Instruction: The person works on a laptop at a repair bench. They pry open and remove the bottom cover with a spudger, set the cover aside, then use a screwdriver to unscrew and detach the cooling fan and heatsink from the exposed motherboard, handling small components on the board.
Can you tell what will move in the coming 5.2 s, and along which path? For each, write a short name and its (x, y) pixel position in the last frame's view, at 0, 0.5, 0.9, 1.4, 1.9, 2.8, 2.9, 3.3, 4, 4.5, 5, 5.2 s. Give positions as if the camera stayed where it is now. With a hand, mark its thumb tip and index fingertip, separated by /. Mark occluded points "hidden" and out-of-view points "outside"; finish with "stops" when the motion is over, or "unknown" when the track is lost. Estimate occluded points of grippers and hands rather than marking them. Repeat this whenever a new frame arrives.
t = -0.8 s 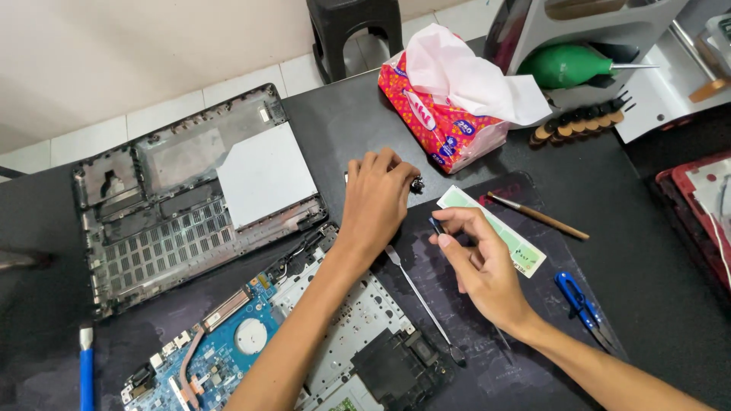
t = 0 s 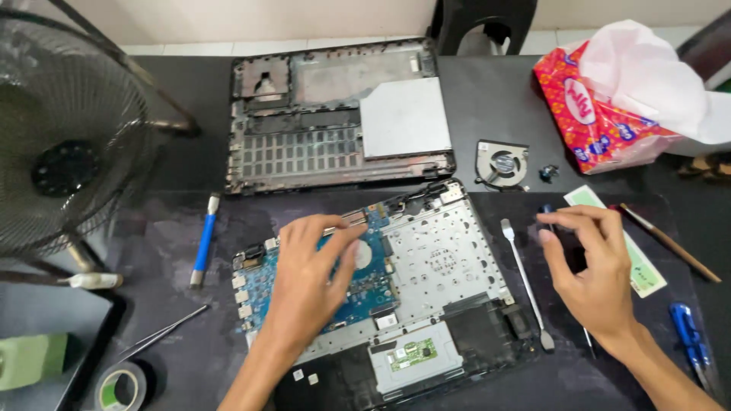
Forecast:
copper heatsink with heat pipe: (326, 232) (305, 236) (318, 227) (496, 126) (483, 125) stops
left hand: (357, 251)/(362, 229) (286, 279)/(282, 262) (289, 277)/(273, 247) (293, 279)/(279, 249) (293, 284)/(282, 256) (296, 283)/(287, 254) (296, 282)/(287, 254) (260, 269)/(246, 246) (351, 329)/(341, 305) (371, 339)/(354, 309) stops
right hand: (546, 234)/(548, 217) (349, 244)/(341, 216) (343, 224)/(330, 209) (525, 136)/(520, 116) (521, 125)/(510, 111) (526, 187)/(532, 167) (521, 223)/(528, 200) (532, 238)/(547, 204) (515, 232)/(515, 216) (418, 315)/(407, 301) (401, 309)/(391, 296) (402, 310)/(391, 299)

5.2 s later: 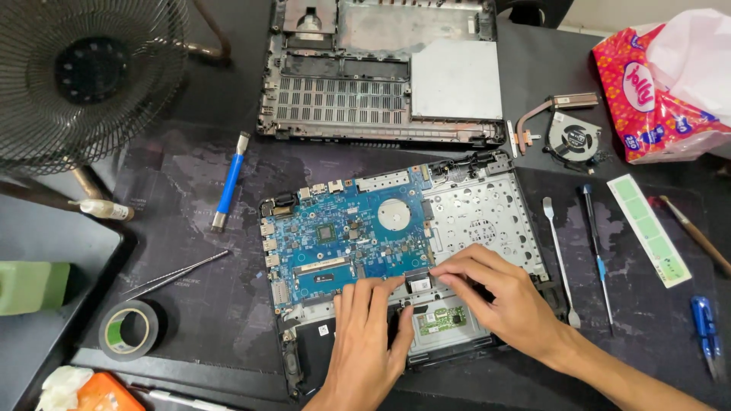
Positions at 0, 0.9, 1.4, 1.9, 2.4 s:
left hand: (409, 314)/(399, 278) (403, 314)/(401, 282) (429, 354)/(395, 288) (423, 348)/(407, 297) (433, 351)/(434, 329)
right hand: (448, 284)/(438, 271) (449, 283)/(439, 271) (452, 308)/(436, 280) (452, 309)/(440, 288) (584, 222)/(601, 201)

